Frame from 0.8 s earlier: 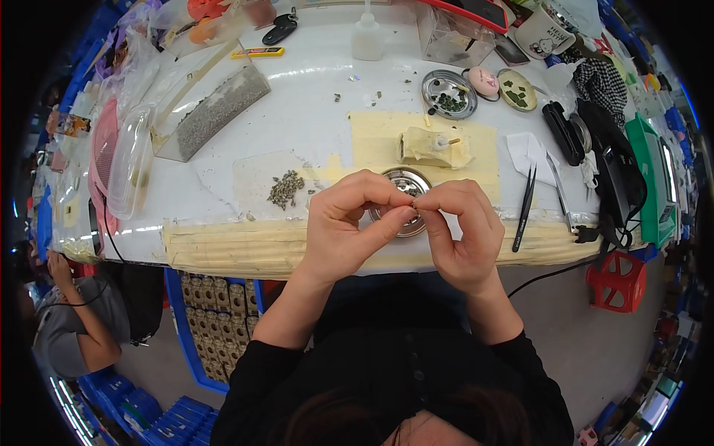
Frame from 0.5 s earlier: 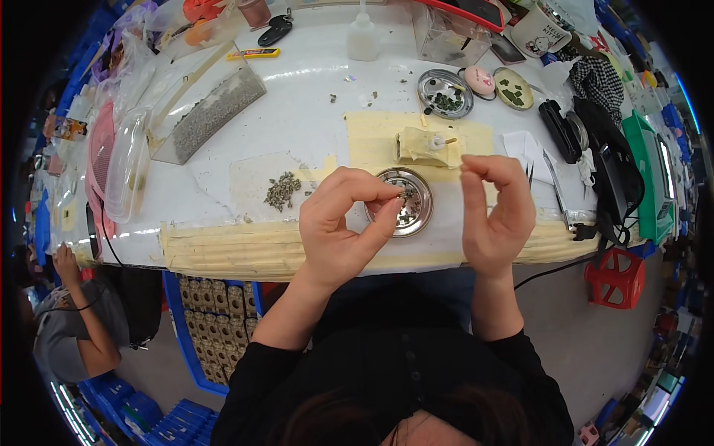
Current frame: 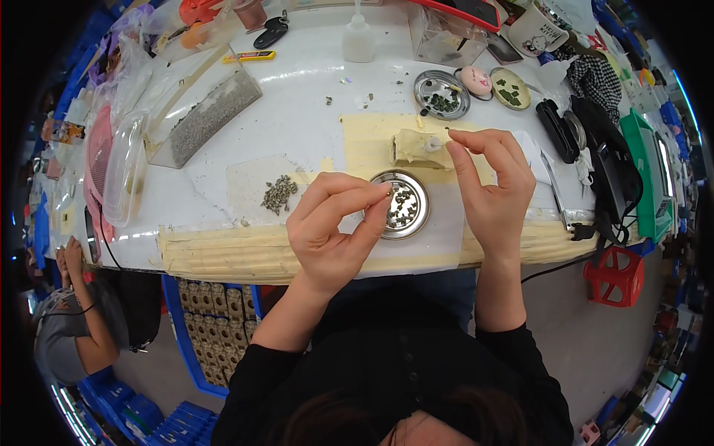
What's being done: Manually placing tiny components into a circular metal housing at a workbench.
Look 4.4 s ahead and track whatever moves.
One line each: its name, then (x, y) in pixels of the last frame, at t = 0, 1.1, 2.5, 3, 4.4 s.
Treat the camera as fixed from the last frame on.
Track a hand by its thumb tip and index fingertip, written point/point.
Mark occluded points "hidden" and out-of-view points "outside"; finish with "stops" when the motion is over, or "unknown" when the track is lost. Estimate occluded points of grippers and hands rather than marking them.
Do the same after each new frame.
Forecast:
tiny metal jewelry setting: (390, 193) hidden (399, 208) (401, 211) (412, 214)
thin glue applicator needle: (445, 133) (433, 199) (444, 146) stops
right hand: (452, 147)/(458, 139) (450, 197)/(446, 184) (412, 201)/(410, 195) (406, 209)/(405, 212) (412, 213)/(407, 209)

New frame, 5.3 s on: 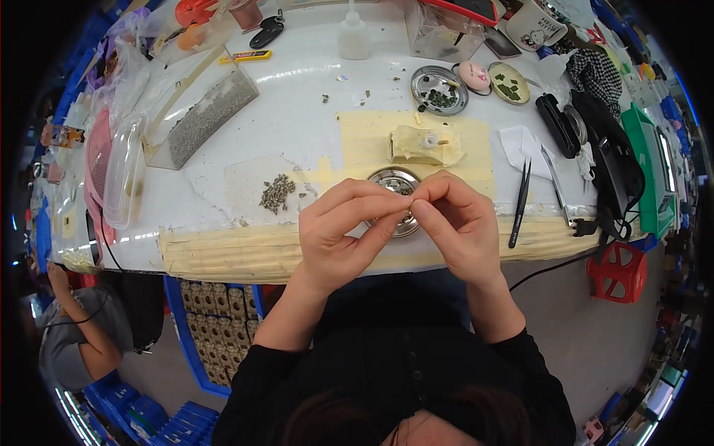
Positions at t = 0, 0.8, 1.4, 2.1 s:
tiny metal jewelry setting: (409, 209) (405, 210) (406, 207) (354, 172)
left hand: (398, 214)/(405, 199) (394, 211)/(399, 198) (394, 208)/(397, 196) (341, 179)/(351, 165)

